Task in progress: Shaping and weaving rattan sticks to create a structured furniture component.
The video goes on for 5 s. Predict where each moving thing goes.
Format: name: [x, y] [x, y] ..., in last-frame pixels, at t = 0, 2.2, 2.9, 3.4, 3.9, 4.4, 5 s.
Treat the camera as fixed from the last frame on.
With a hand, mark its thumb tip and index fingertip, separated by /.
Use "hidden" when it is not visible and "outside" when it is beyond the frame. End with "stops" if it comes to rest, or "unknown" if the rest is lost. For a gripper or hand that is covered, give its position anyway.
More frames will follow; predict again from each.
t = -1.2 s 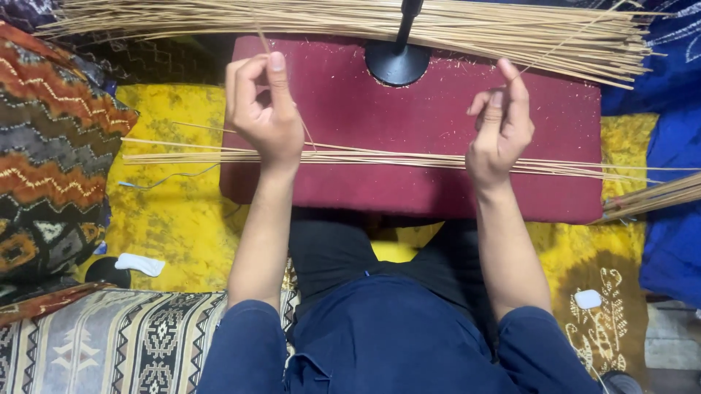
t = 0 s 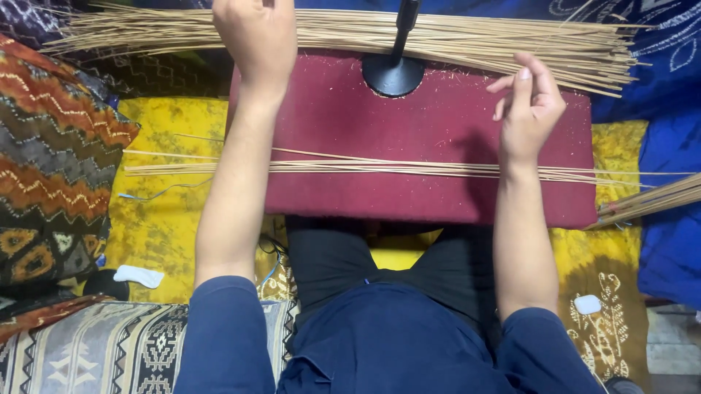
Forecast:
left hand: outside/[276, 9] [271, 63]/[268, 57] [348, 57]/[349, 53] [347, 57]/[348, 53] [344, 57]/[346, 52] [344, 53]/[343, 48] [297, 35]/[302, 30]
right hand: [524, 69]/[520, 51] [574, 95]/[577, 67] [437, 70]/[434, 65] [425, 65]/[426, 61] [443, 62]/[437, 58] [445, 63]/[438, 57] [487, 50]/[483, 44]

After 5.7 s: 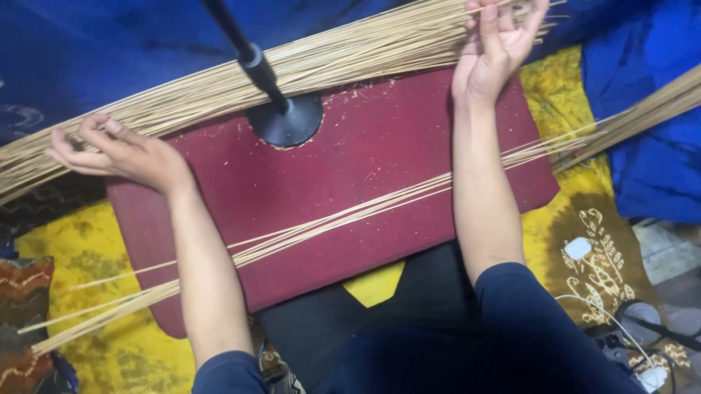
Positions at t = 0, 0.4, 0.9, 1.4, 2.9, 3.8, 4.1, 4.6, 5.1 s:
single rattan stick: [274, 72] [306, 72] [324, 61] [318, 60] [332, 14] [440, 23] [541, 143] [426, 305] [322, 279]
left hand: [103, 128]/[109, 118] [167, 105]/[169, 99] [281, 120]/[282, 101] [265, 113]/[235, 84] [242, 118]/[203, 89] [332, 139]/[338, 135] [322, 166]/[324, 162] [198, 307]/[199, 308] [126, 328]/[116, 325]
right hand: [490, 10]/outside [471, 42]/[489, 31] [473, 65]/[482, 57] [514, 27]/[513, 16] [397, 68]/[391, 70] [341, 129]/[336, 129] [377, 172]/[367, 166] [453, 296]/[470, 298] [469, 229]/[466, 229]

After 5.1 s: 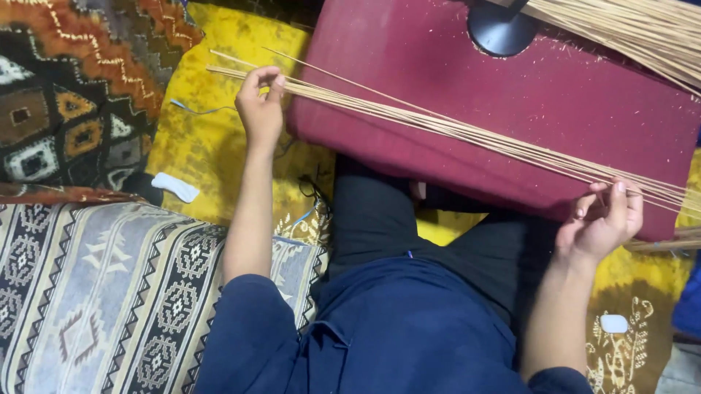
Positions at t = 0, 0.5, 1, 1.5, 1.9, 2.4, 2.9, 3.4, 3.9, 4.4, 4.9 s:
small bundle of rattan sticks: [455, 130] [455, 130] [440, 126] [444, 139] [438, 132] [434, 135] [452, 147] [464, 161] [493, 170] [488, 167] [490, 172]
single rattan stick: [471, 143] [439, 138] [438, 132] hidden hidden hidden hidden hidden hidden hidden hidden
left hand: [282, 82]/[280, 72] [270, 83]/[259, 73] [292, 79]/[251, 71] [267, 65]/[238, 76] [275, 53]/[248, 55] [273, 49]/[270, 39] [263, 57]/[291, 57] [216, 44]/[231, 46] [254, 50]/[270, 46] [256, 42]/[278, 50] [257, 59]/[271, 69]
right hand: [623, 185]/[620, 183] [571, 172]/[564, 172] [559, 168]/[548, 170] [531, 173]/[543, 150] [533, 165]/[546, 144] [535, 160]/[532, 153] [528, 167]/[525, 164] [528, 170]/[539, 172] [514, 166]/[529, 176] [486, 153]/[500, 161] [483, 156]/[496, 158]

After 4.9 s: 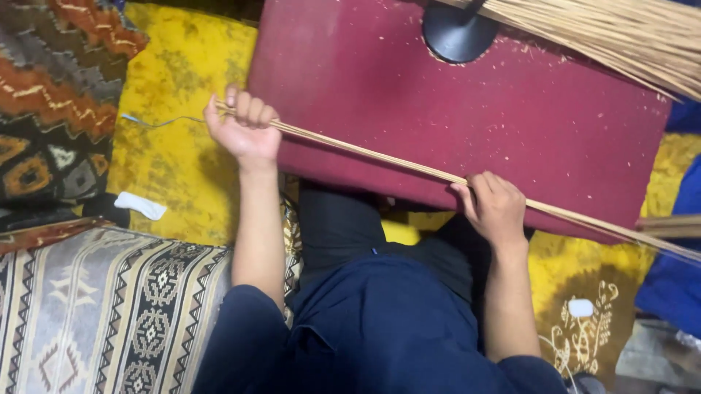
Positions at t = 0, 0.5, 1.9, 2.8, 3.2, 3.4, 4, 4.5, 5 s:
small bundle of rattan sticks: [466, 183] [466, 176] [453, 165] [414, 168] [413, 166] [401, 168] [412, 173] [410, 175] [418, 165]
left hand: [209, 95]/[225, 104] [199, 102]/[225, 108] [200, 116]/[237, 135] [164, 84]/[177, 112] [166, 86]/[184, 114] [177, 92]/[197, 122] [252, 115]/[269, 145] [226, 111]/[243, 142] [202, 99]/[218, 127]
right hand: [457, 184]/[470, 184] [480, 183]/[486, 181] [464, 167]/[467, 154] [576, 206]/[603, 219] [567, 203]/[595, 217] [545, 205]/[575, 217] [469, 184]/[491, 189] [478, 191]/[499, 194] [529, 193]/[547, 198]

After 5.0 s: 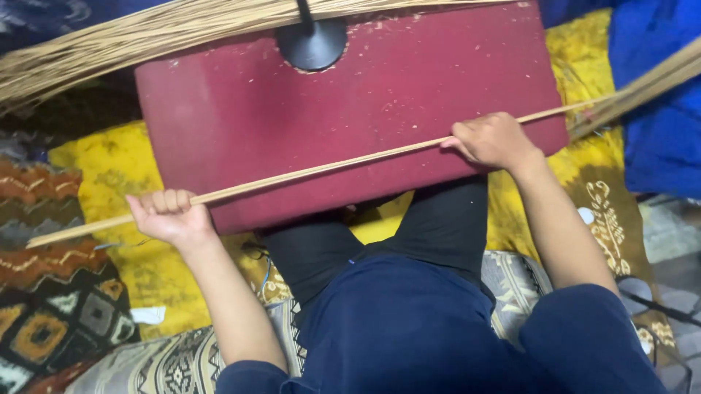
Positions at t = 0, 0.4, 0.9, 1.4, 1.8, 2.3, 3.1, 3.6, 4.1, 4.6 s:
small bundle of rattan sticks: [334, 166] [337, 161] [349, 155] [340, 171] [331, 168] [338, 173] [371, 161] [354, 166] [361, 147] [379, 137]
left hand: [125, 199]/[150, 215] [80, 200]/[92, 204] [95, 199]/[90, 182] [104, 202]/[126, 215] [115, 206]/[139, 219] [122, 186]/[115, 185] [245, 199]/[229, 191] [191, 200]/[177, 208] [185, 194]/[171, 192] [194, 181]/[176, 167]
right hand: [446, 143]/[466, 139] [454, 129]/[478, 134] [465, 124]/[488, 135] [361, 163]/[380, 163] [270, 188]/[293, 180] [242, 187]/[273, 187] [273, 189]/[289, 183] [356, 170]/[366, 164] [439, 126]/[431, 125] [440, 128]/[426, 119]

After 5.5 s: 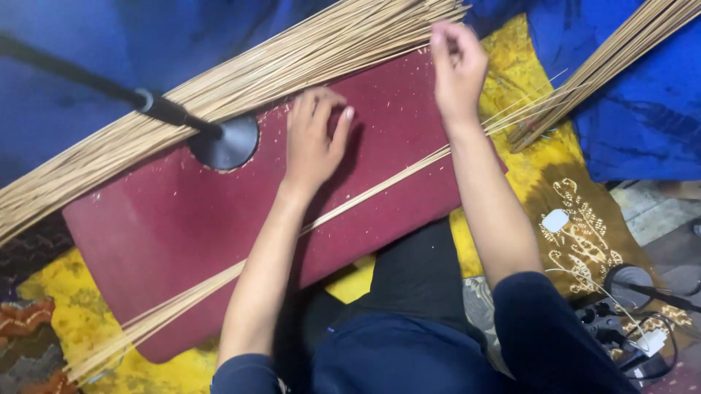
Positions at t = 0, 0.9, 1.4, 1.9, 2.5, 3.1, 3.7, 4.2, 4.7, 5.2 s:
left hand: [349, 115]/[343, 105] [365, 39]/[362, 31] [357, 36]/[358, 35] [353, 36]/[354, 34] [346, 39]/[352, 35] [341, 43]/[349, 36] [346, 40]/[352, 25] [357, 35]/[357, 22] [360, 30]/[361, 31] [365, 28]/[366, 29]
right hand: [431, 40]/[429, 29] outside [461, 4]/outside outside [419, 17]/[418, 8] [424, 10]/outside outside/[442, 3] [410, 27]/[409, 23] [413, 26]/[420, 9] [414, 27]/[418, 6]

